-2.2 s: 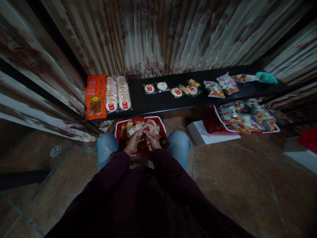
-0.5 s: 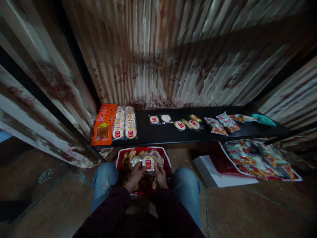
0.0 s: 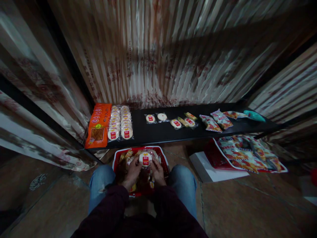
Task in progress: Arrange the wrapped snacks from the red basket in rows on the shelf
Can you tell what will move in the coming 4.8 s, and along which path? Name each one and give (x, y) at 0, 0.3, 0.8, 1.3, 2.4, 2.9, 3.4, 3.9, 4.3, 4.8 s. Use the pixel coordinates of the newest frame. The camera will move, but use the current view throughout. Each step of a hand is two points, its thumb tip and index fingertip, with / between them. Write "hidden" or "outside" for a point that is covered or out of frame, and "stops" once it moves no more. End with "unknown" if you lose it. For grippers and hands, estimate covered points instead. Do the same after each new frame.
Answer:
round rice cracker in clear wrapper with red label: (146, 159) (147, 151) (146, 137) (144, 126) (138, 111) (137, 110) (135, 108) stops
left hand: (143, 162)/(142, 158) (143, 155)/(142, 150) (141, 143)/(140, 137) (143, 132)/(142, 127) (140, 115)/(140, 114) (139, 113)/(140, 112) (138, 112)/(140, 112) (139, 113)/(141, 112) (140, 112)/(141, 113) (147, 121)/(150, 120)
right hand: (150, 161)/(148, 157) (151, 153)/(150, 150) (151, 139)/(152, 136) (148, 129)/(148, 127) (142, 113)/(142, 113) (140, 112)/(140, 110) (139, 111)/(138, 110) (137, 114)/(135, 113) (141, 113)/(140, 111) (150, 121)/(150, 117)

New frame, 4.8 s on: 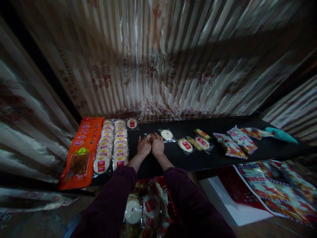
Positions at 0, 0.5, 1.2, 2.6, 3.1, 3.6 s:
round rice cracker in clear wrapper with red label: (150, 138) (150, 154) (149, 182) (146, 213) (141, 207) (141, 211)
left hand: (147, 142)/(151, 139) (147, 164)/(148, 154) (145, 191)/(146, 175) (150, 213)/(149, 204) unknown
right hand: (151, 140)/(150, 135) (152, 156)/(150, 151) (151, 182)/(148, 172) (153, 206)/(146, 201) (149, 207)/(144, 197) (149, 209)/(146, 201)

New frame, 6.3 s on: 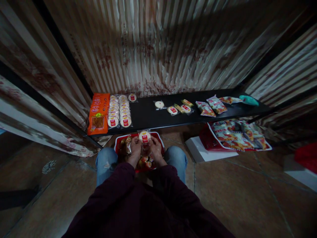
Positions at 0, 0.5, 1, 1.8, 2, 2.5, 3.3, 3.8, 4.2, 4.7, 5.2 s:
round rice cracker in clear wrapper with red label: (145, 138) (144, 132) (144, 126) (143, 114) (142, 111) (140, 105) (136, 101) (134, 98) stops
left hand: (141, 141)/(139, 137) (140, 135)/(140, 133) (139, 131)/(140, 127) (140, 122)/(141, 117) (140, 118)/(141, 115) (140, 111)/(140, 109) (138, 106)/(138, 105) (138, 104)/(138, 102) (138, 103)/(139, 102) (137, 103)/(137, 102) (138, 105)/(139, 106)
right hand: (150, 139)/(148, 137) (149, 133)/(148, 132) (149, 128)/(149, 126) (147, 117)/(148, 115) (147, 114)/(147, 112) (144, 109)/(144, 108) (141, 105)/(140, 103) (139, 103)/(139, 101) (138, 103)/(137, 101) (138, 104)/(135, 102) (139, 107)/(136, 105)

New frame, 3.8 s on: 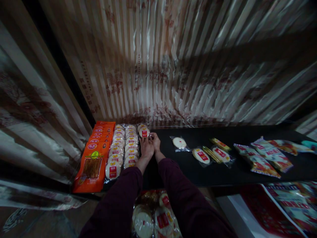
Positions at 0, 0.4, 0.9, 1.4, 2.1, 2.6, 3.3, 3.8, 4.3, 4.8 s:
round rice cracker in clear wrapper with red label: (163, 221) (163, 221) (163, 221) (163, 221) (163, 221) hidden hidden hidden (158, 228) (162, 226)
left hand: (148, 141)/(149, 137) (148, 140)/(150, 137) (147, 139)/(147, 136) (149, 142)/(150, 141) (155, 166)/(157, 161) (156, 195)/(158, 185) outside/(162, 222) outside/(140, 217) outside/(140, 223) outside/(142, 225)
right hand: (150, 138)/(149, 135) (148, 138)/(147, 135) (148, 139)/(145, 135) (149, 143)/(146, 140) (154, 165)/(150, 161) (157, 191)/(150, 181) (160, 236)/(155, 218) outside/(154, 224) outside/(164, 215) (168, 231)/(169, 213)

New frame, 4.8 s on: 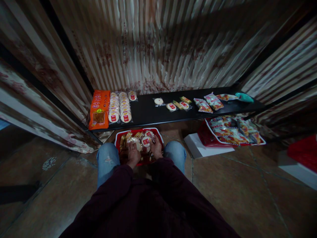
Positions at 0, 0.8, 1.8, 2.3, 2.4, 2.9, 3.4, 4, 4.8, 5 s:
round rice cracker in clear wrapper with red label: (147, 141) (150, 138) (143, 138) (143, 140) (144, 140) (143, 140) (141, 140) (140, 140) stops
left hand: (137, 153)/(136, 143) (141, 140)/(141, 136) (140, 140)/(138, 140) (143, 144)/(139, 144) (143, 144)/(139, 144) (141, 145)/(138, 143) (141, 140)/(142, 141) unknown
right hand: (149, 141)/(151, 135) (156, 135)/(157, 134) (148, 139)/(149, 136) (147, 139)/(147, 135) (147, 139)/(147, 135) (146, 140)/(145, 135) (148, 139)/(144, 137) (146, 142)/(145, 138) stops

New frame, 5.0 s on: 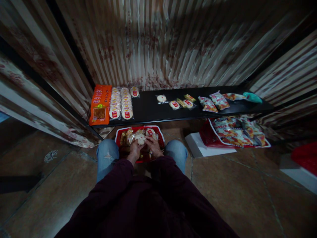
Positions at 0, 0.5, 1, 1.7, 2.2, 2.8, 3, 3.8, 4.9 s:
round rice cracker in clear wrapper with red label: (140, 139) (142, 135) (143, 135) (144, 132) (145, 124) (145, 114) (144, 111) (142, 103) (139, 98)
left hand: (138, 139)/(138, 137) (140, 137)/(141, 135) (145, 140)/(141, 134) (141, 136)/(140, 130) (140, 129)/(141, 126) (139, 120)/(140, 116) (140, 118)/(140, 113) (140, 111)/(140, 106) (142, 108)/(141, 101)
right hand: (145, 141)/(145, 137) (145, 140)/(144, 136) (148, 138)/(145, 138) (150, 135)/(148, 133) (151, 128)/(149, 127) (150, 117)/(149, 118) (150, 115)/(149, 115) (148, 107)/(147, 107) (144, 101)/(143, 102)

